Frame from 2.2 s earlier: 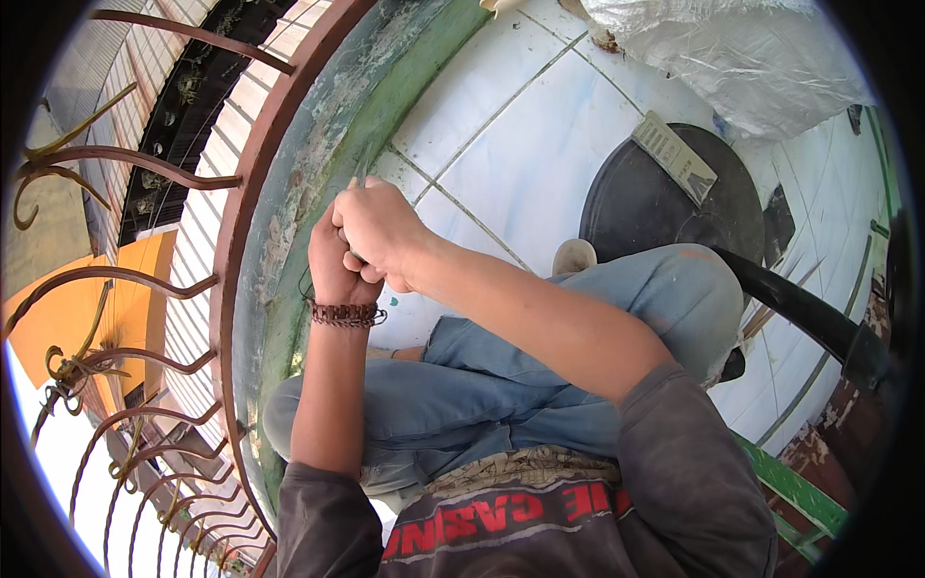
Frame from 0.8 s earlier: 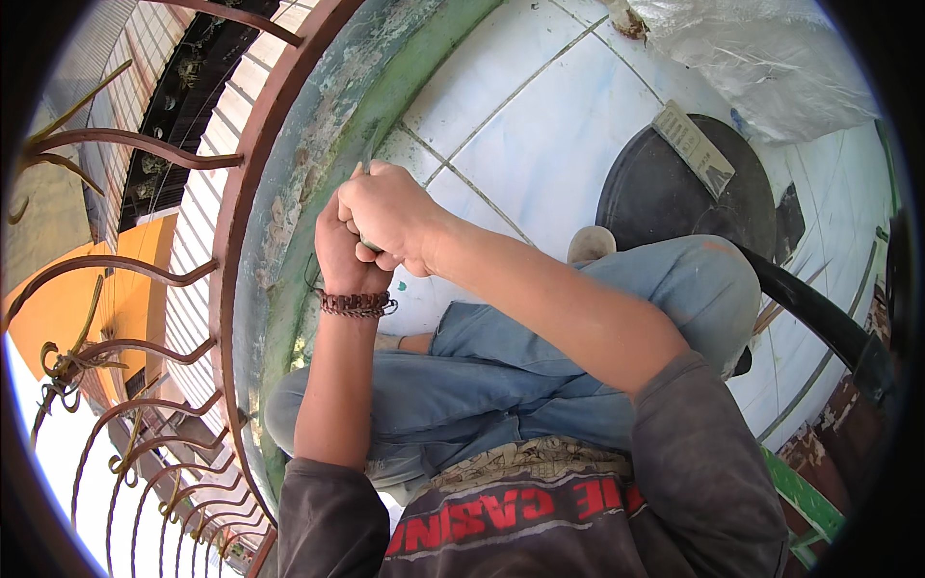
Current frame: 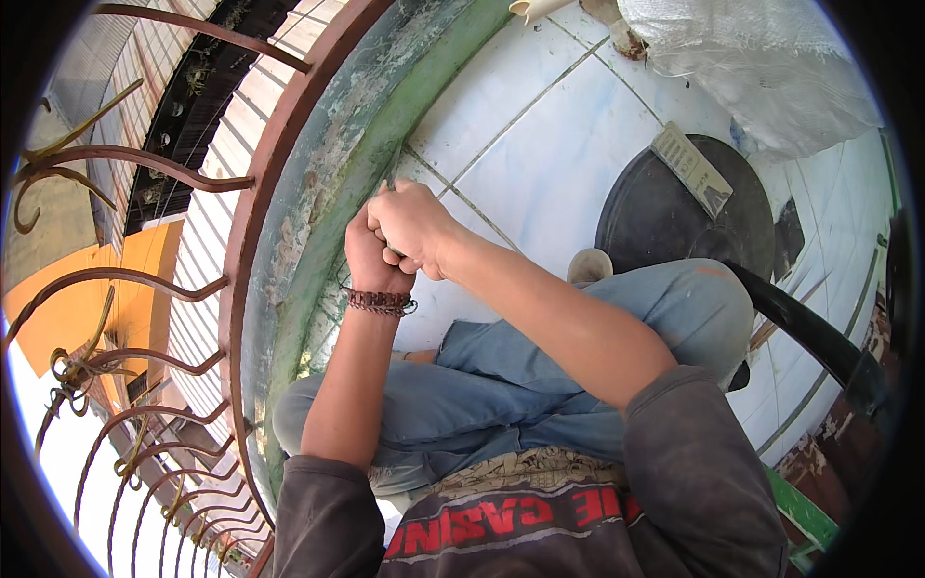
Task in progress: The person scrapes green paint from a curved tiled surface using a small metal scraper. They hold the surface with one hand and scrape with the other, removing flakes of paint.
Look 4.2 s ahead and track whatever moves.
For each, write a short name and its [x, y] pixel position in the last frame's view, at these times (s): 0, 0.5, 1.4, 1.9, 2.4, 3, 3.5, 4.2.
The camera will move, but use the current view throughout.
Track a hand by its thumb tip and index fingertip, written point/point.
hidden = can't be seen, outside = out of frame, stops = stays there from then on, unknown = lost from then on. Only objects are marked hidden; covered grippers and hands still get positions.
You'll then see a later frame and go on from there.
small metal scraper with pale handle: [389, 188] [392, 185] [375, 192] [380, 190] [392, 177] [384, 178] [378, 185] [370, 210]
left hand: [371, 196]/[387, 197] [378, 191]/[395, 188] [357, 189]/[380, 179] [363, 200]/[387, 191] [349, 190]/[398, 177] [336, 190]/[384, 181] [334, 196]/[392, 190] [246, 195]/[226, 192]
right hand: [377, 219]/[380, 212] [379, 215]/[383, 208] [369, 226]/[378, 218] [368, 230]/[377, 223] [373, 204]/[388, 172] [367, 211]/[391, 202] [361, 211]/[367, 212] [356, 245]/[367, 235]

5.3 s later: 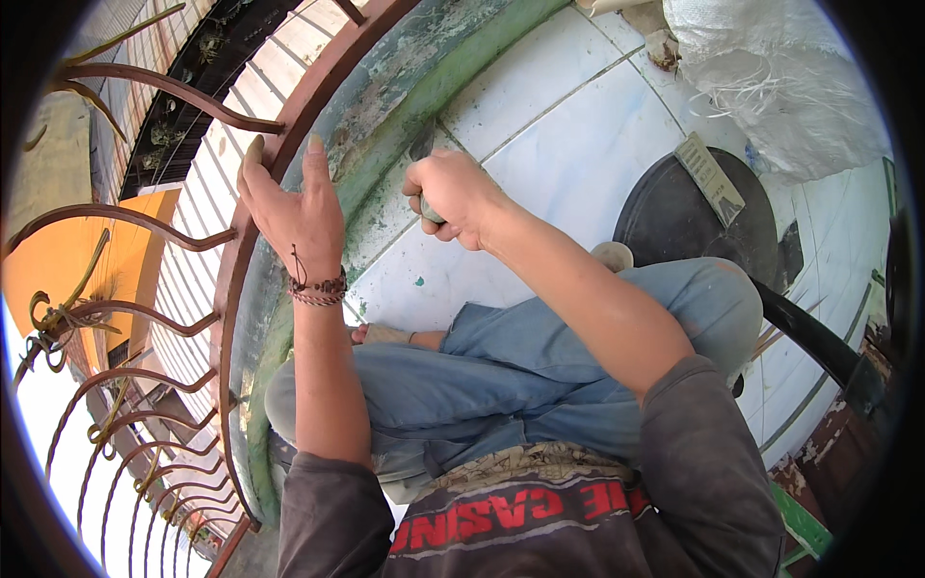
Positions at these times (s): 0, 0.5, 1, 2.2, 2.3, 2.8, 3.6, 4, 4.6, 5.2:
small metal scraper with pale handle: [423, 162] [418, 167] [422, 154] [402, 168] [393, 177] [412, 157] [424, 137] [408, 174] stops
left hand: [316, 139]/[266, 140] [384, 169]/[422, 173] [386, 147]/[418, 173] [408, 195]/[383, 184] [399, 203]/[380, 194] [362, 186]/[332, 171] [314, 184]/[300, 176] [302, 174]/[292, 168] [268, 154]/[242, 155] [294, 160]/[262, 152]
right hand: [405, 181]/[410, 187] [412, 184]/[410, 184] [417, 174]/[418, 177] [352, 225]/[417, 163] [347, 242]/[404, 178] [378, 208]/[430, 149] [392, 205]/[435, 145] [392, 211]/[429, 153] [390, 222]/[427, 167] [384, 230]/[422, 173]

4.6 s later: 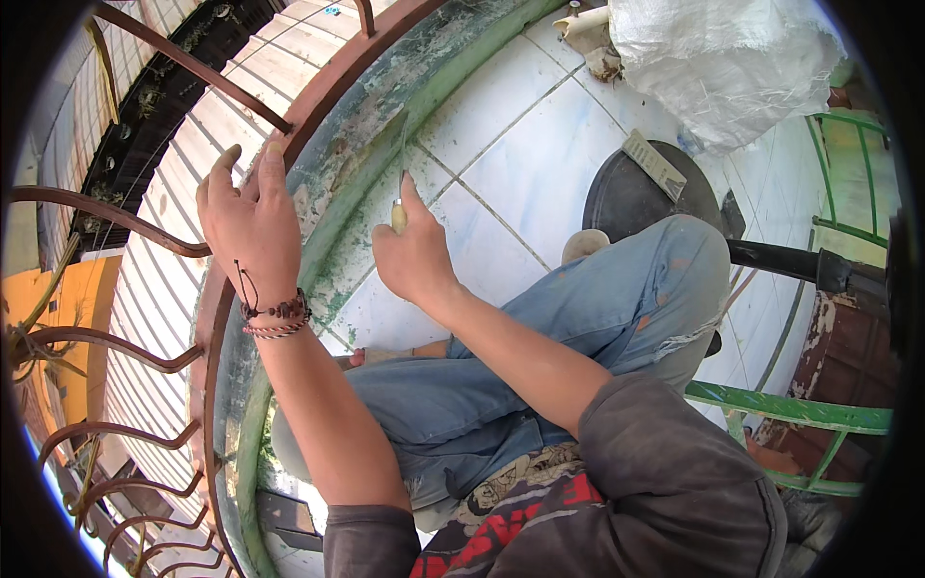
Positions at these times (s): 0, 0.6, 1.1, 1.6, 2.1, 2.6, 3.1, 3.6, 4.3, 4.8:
small metal scraper with pale handle: [400, 185] [397, 192] [392, 205] [386, 208] [375, 235] [375, 233] [382, 224] stops
left hand: [274, 150]/[237, 158] [298, 162]/[256, 157] [298, 161]/[262, 157] [300, 158]/[263, 153] stops
right hand: [387, 230]/[415, 178] [379, 241]/[409, 185] [370, 239]/[404, 193] [362, 241]/[396, 197] [361, 270]/[389, 218] [362, 261]/[390, 211] [369, 261]/[396, 210] [370, 256]/[396, 206] [366, 268]/[393, 215] [370, 255]/[396, 205]

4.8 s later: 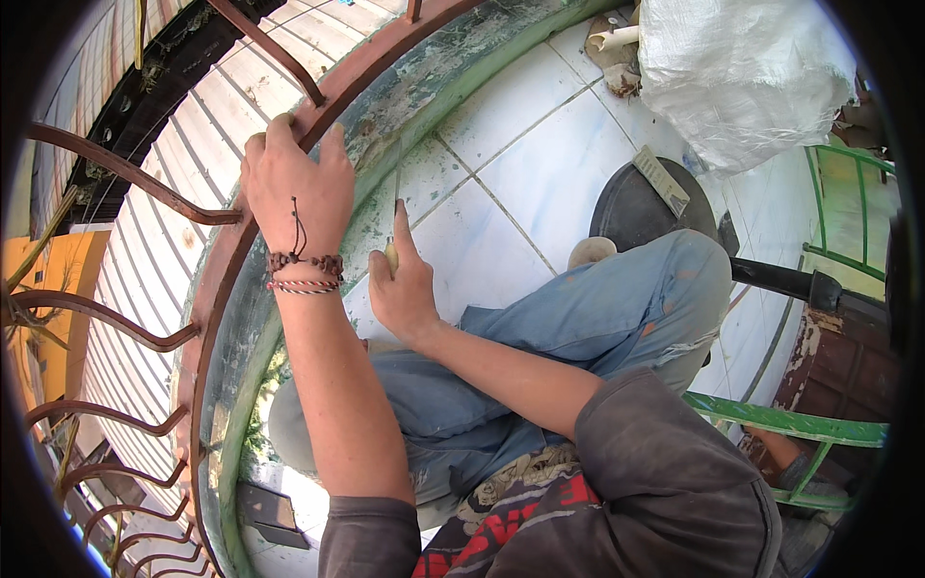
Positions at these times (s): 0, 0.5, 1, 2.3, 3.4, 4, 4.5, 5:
small metal scraper with pale handle: [396, 211] [399, 212] [399, 211] [408, 208] [418, 174] [424, 170] [405, 215] [399, 216]
right hand: [381, 244]/[411, 195] [385, 253]/[413, 202] [391, 244]/[417, 191] [391, 244]/[419, 196] [391, 228]/[423, 181] [399, 215]/[432, 169] [395, 211]/[408, 185] [405, 174]/[397, 170]

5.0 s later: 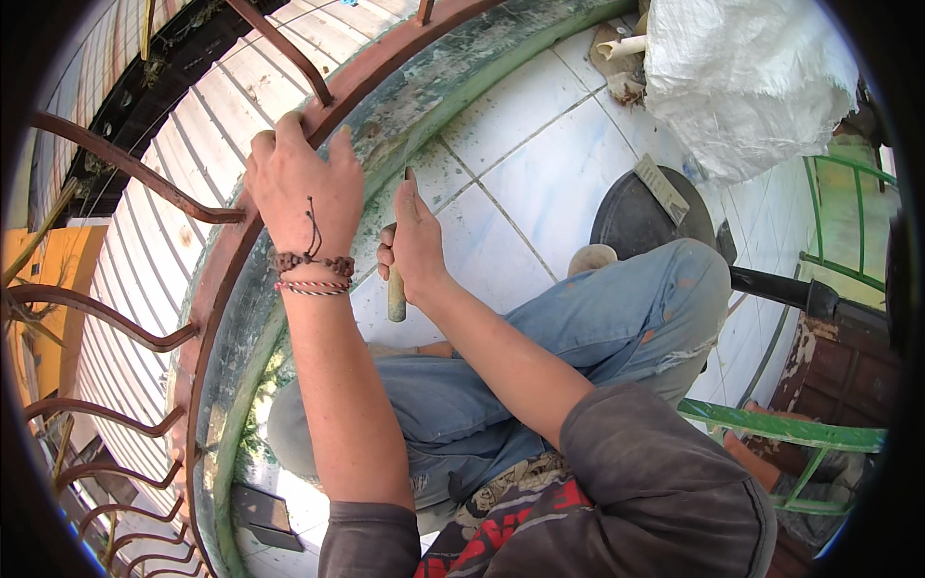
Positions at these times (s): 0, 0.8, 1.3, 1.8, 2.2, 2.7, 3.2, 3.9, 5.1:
small metal scraper with pale handle: [402, 220] [401, 226] [425, 176] [430, 205] [422, 220] [419, 201] [416, 216] [419, 202] [408, 215]
right hand: [409, 177]/[401, 173] [408, 177]/[405, 171] [433, 140]/[419, 145] [432, 157]/[416, 167] [423, 174]/[407, 181] [421, 168]/[407, 177] [418, 171]/[409, 174] [420, 162]/[399, 182] [411, 167]/[397, 175]

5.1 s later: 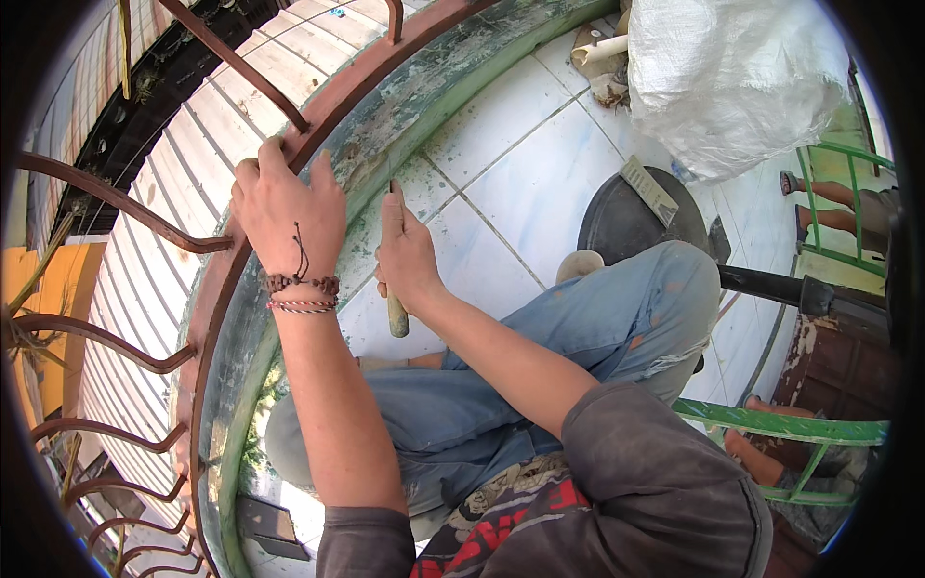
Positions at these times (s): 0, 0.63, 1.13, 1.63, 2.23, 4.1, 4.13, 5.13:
small metal scraper with pale handle: [393, 231] [402, 216] [401, 212] [402, 214] [409, 192] [397, 204] [396, 203] [412, 182]
left hand: [317, 157]/[283, 142] [317, 158]/[283, 139] [317, 158]/[283, 139] [316, 158]/[282, 139] [316, 157]/[283, 137] [376, 202]/[395, 235] [377, 202]/[397, 235] [395, 193]/[406, 211]
right hand: [393, 184]/[381, 192] [399, 177]/[383, 191] [400, 172]/[384, 185] [403, 169]/[386, 184] [415, 155]/[403, 159] [411, 162]/[394, 167] [409, 162]/[393, 168] [418, 150]/[402, 154]

